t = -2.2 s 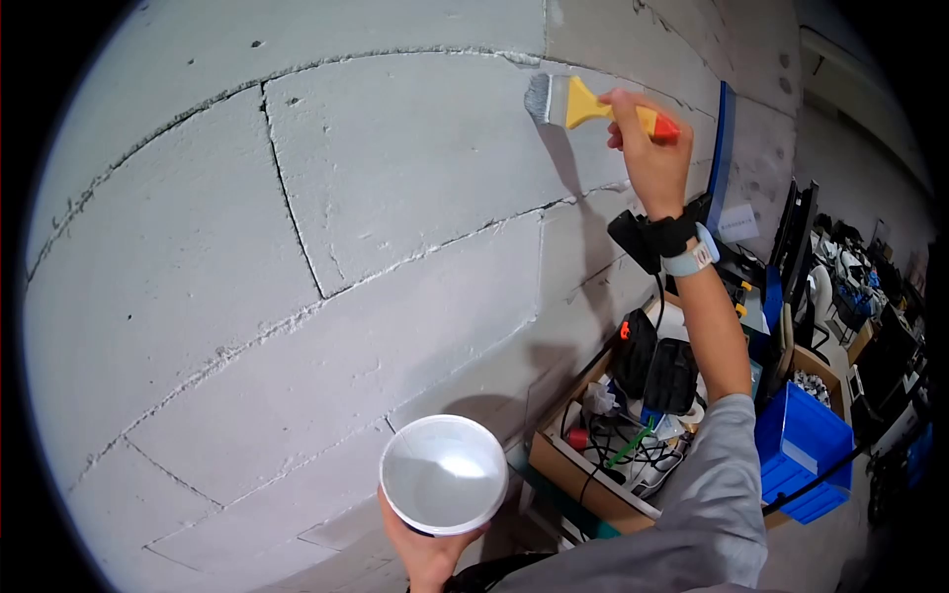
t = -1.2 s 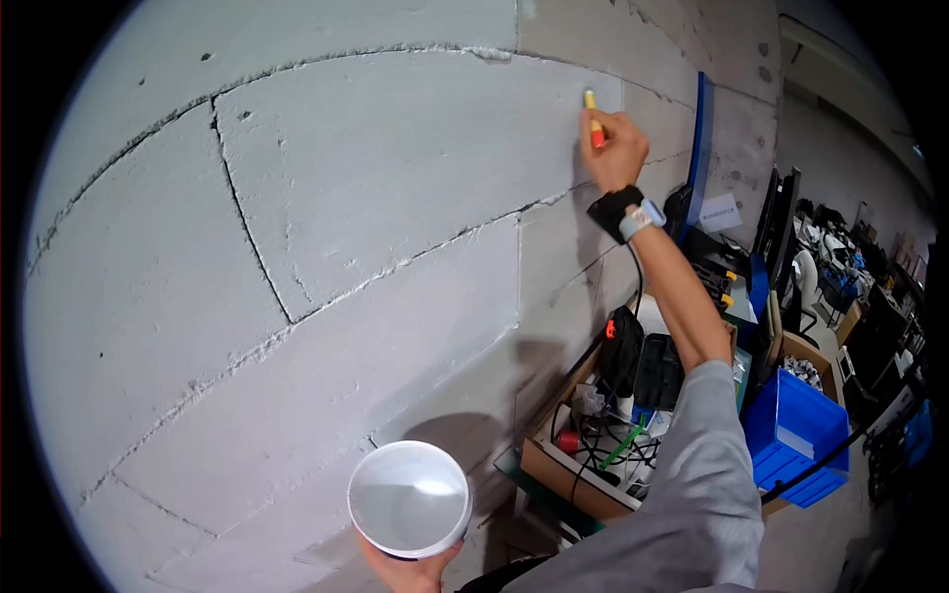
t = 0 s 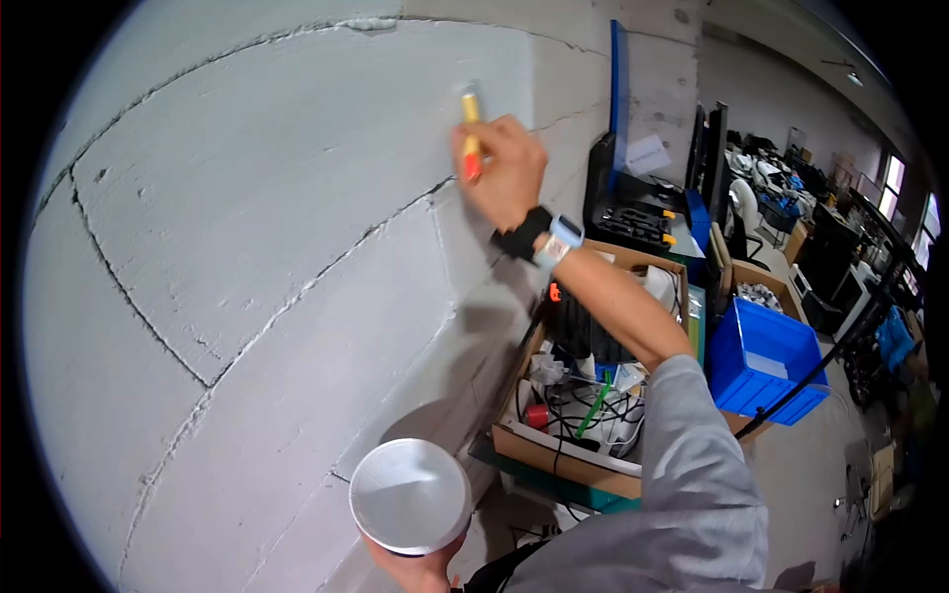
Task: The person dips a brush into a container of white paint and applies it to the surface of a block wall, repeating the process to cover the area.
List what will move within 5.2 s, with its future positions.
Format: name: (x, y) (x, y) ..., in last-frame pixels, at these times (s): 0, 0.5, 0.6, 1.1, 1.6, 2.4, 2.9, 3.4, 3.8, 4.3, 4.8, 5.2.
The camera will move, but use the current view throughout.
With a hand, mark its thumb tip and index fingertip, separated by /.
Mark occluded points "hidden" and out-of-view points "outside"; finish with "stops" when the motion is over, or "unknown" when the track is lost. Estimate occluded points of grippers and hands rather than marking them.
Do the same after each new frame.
yellow paintbrush with red tip: (472, 127) (479, 138) (519, 114) (508, 134) (378, 141) (336, 187) (310, 182) (389, 197) (353, 180) (508, 88) (418, 76) (509, 59)
white plastic paint tub: (409, 497) (408, 514) (394, 527) (394, 551) (393, 568) (388, 576) (387, 572) (400, 574) (387, 577) (400, 561) (438, 529) (430, 533)
left hand: (457, 516)/(379, 491) (462, 531)/(377, 501) (452, 551)/(362, 520) (454, 581)/(356, 549) outside/(351, 562) outside/(356, 565) outside/(345, 568) outside/(355, 564) outside/(345, 566) (471, 585)/(363, 544) (495, 566)/(393, 514) (498, 557)/(387, 523)
right hand: (458, 134)/(462, 130) (492, 124)/(485, 122) (533, 103)/(528, 101) (532, 119)/(520, 118) (370, 151)/(371, 139) (337, 220)/(325, 204) (318, 210)/(307, 192) (405, 193)/(401, 188) (362, 184)/(350, 173) (508, 85)/(509, 83) (439, 65)/(435, 61) (508, 59)/(508, 52)

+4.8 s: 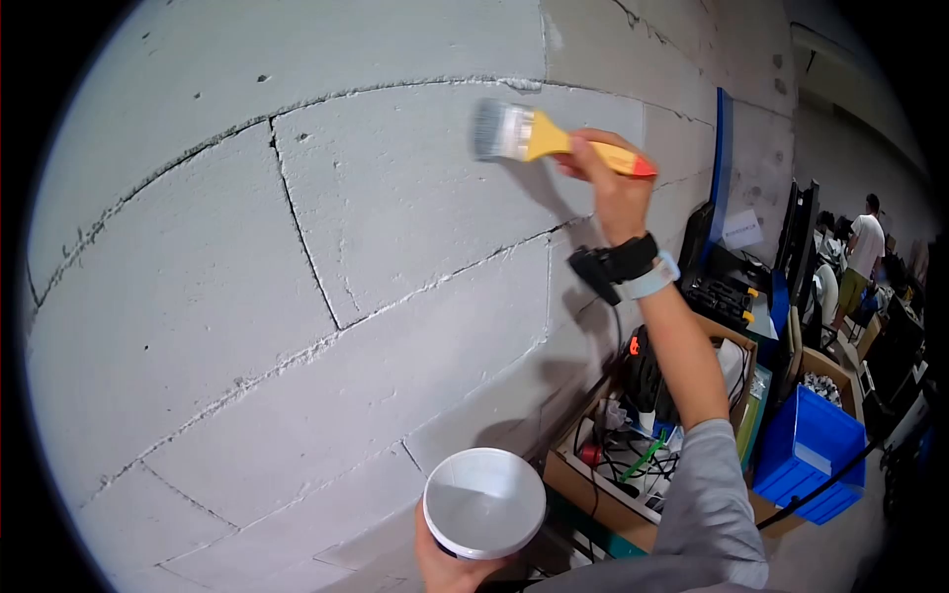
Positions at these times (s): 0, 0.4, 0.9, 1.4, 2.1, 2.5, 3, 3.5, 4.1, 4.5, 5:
yellow paintbrush with red tip: (558, 141) (625, 131) (635, 129) (539, 178) outside outside (820, 590) outside outside outside outside
white plastic paint tub: (483, 504) (477, 504) (555, 497) outside hidden hidden hidden hidden hidden hidden hidden
left hand: (520, 550)/(449, 482) (526, 541)/(442, 487) (599, 529)/(516, 485) outside unknown
right hand: (574, 136)/(571, 131) (624, 131)/(624, 125) (644, 117)/(639, 122) (529, 178)/(530, 174) outside outside (827, 584)/(824, 584) outside outside outside outside

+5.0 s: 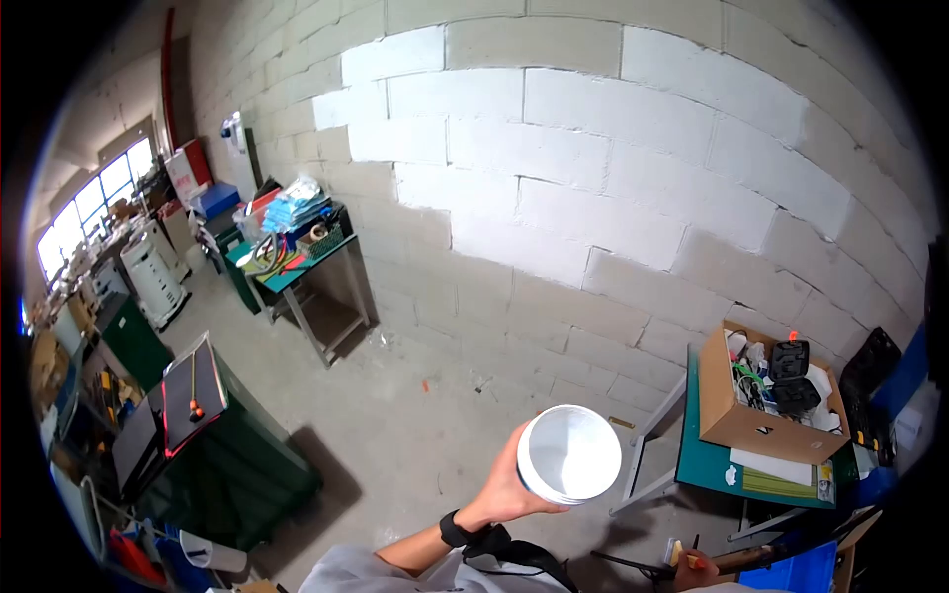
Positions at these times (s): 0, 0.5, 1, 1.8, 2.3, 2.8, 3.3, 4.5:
yellow paintbrush with red tip: (684, 556) (679, 578) (677, 588) (589, 374) (551, 302) (464, 299) (533, 302) (720, 143)
white plastic paint tub: (569, 455) (579, 484) (536, 455) (383, 350) (408, 323) (448, 327) (517, 329) (645, 209)
left hand: (566, 506)/(545, 418) (581, 536)/(565, 449) (533, 507)/(518, 421) (383, 385)/(373, 331) (410, 362)/(396, 303) (453, 368)/(436, 297) (526, 372)/(499, 293) (647, 227)/(636, 198)
right hand: (679, 558)/(691, 547) (680, 572)/(687, 570) (683, 576)/(684, 581) (600, 379)/(604, 373) (579, 289)/(569, 295) (468, 275)/(472, 292) (525, 285)/(548, 302) (730, 141)/(730, 144)

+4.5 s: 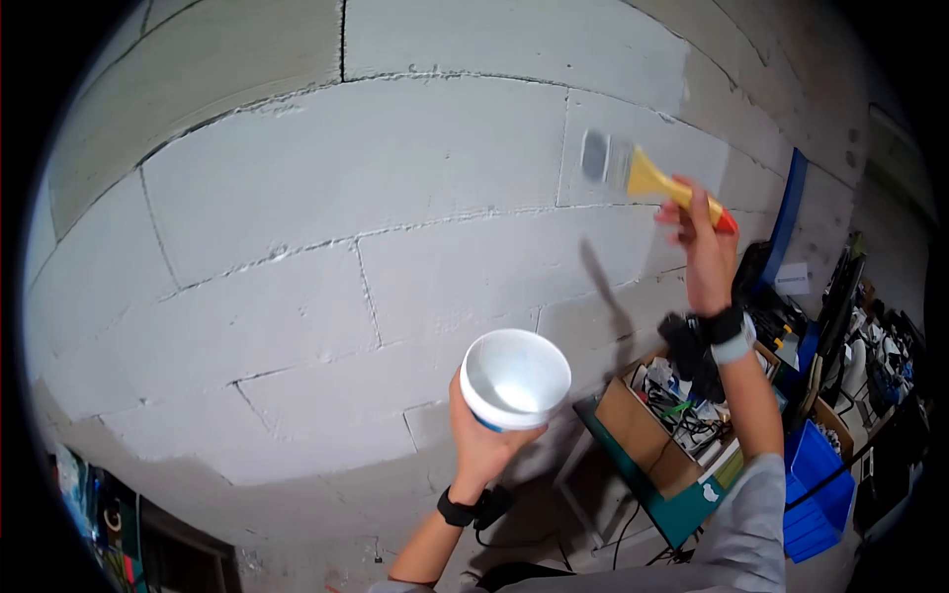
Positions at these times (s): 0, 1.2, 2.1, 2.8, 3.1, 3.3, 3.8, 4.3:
yellow paintbrush with red tip: (657, 181) (586, 101) (519, 71) (496, 168) (596, 126) (569, 212) (573, 203) (628, 189)
white plastic paint tub: (515, 381) (468, 376) (377, 448) (407, 453) (426, 432) (465, 424) (517, 410) (535, 406)
left hand: (543, 420)/(480, 359) (509, 410)/(434, 369) (414, 488)/(340, 434) (453, 491)/(367, 442) (470, 469)/(386, 421) (501, 463)/(422, 407) (555, 446)/(477, 396) (567, 444)/(500, 389)
right hand: (700, 182)/(672, 176) (593, 118)/(587, 104) (525, 84)/(512, 73) (514, 191)/(504, 187) (599, 142)/(592, 133) (582, 218)/(577, 210) (589, 211)/(581, 209) (631, 196)/(629, 189)

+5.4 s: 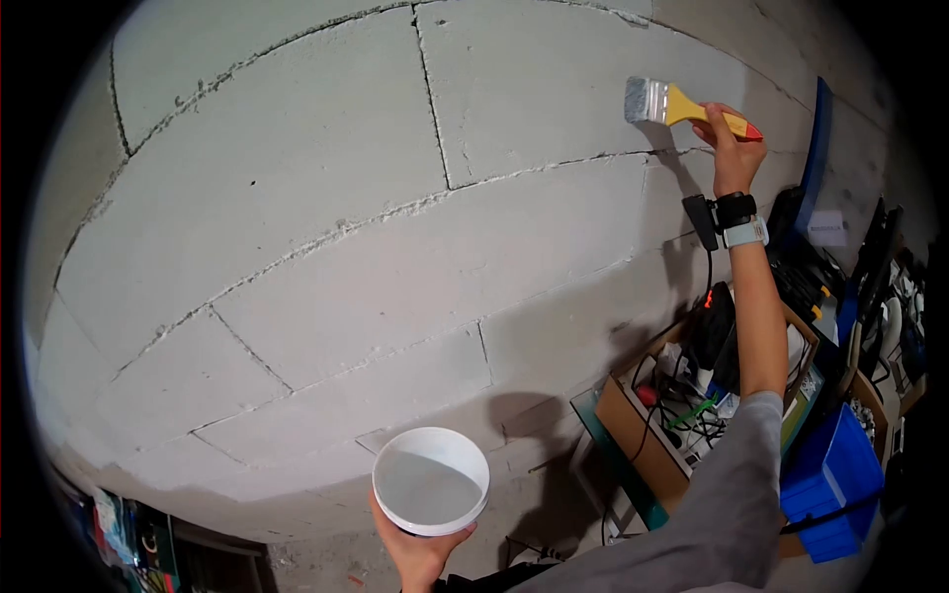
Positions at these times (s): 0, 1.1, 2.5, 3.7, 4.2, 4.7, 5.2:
yellow paintbrush with red tip: (692, 111) (402, 134) (633, 83) (692, 62) (607, 14) outside outside
white plastic paint tub: (430, 482) (363, 508) (493, 440) (486, 427) (396, 526) (341, 584) (380, 522)
left hand: (477, 522)/(395, 469) (391, 558)/(337, 481) (523, 492)/(466, 414) (517, 468)/(454, 412) (434, 569)/(368, 518) outside/(305, 571) (428, 561)/(344, 513)
right hand: (707, 101)/(707, 98) (424, 128)/(422, 119) (652, 85)/(644, 86) (712, 51)/(708, 58) (602, 25)/(609, 2) outside outside

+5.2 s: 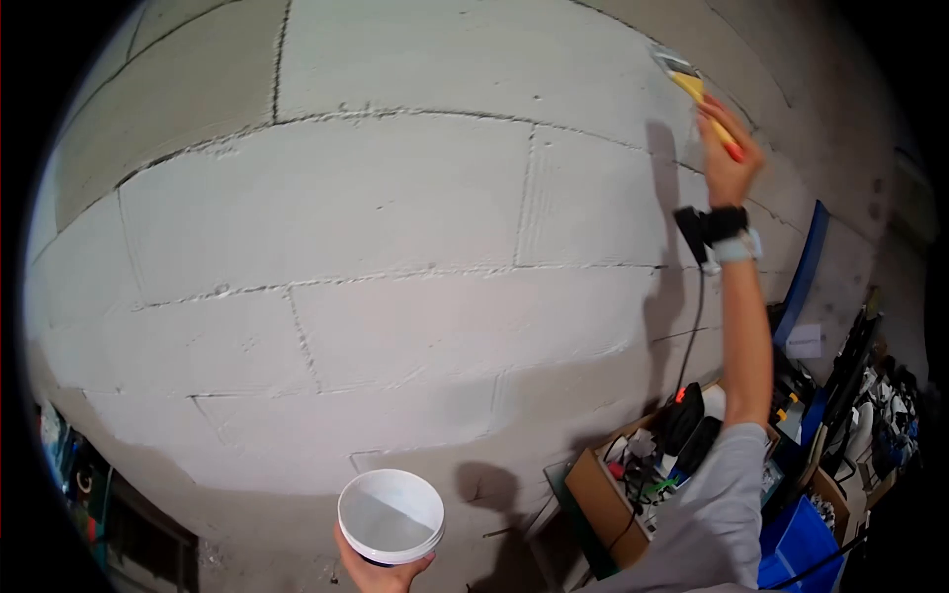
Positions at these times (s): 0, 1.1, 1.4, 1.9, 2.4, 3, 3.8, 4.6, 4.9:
yellow paintbrush with red tip: (700, 98) (599, 345) (546, 583) outside hidden hidden hidden hidden hidden
white plastic paint tub: (390, 517) outside hidden hidden hidden hidden hidden hidden hidden
left hand: (430, 558)/(354, 505) outside unknown
right hand: (700, 110)/(700, 100) (603, 350)/(606, 342) (564, 590)/(566, 574) outside unknown

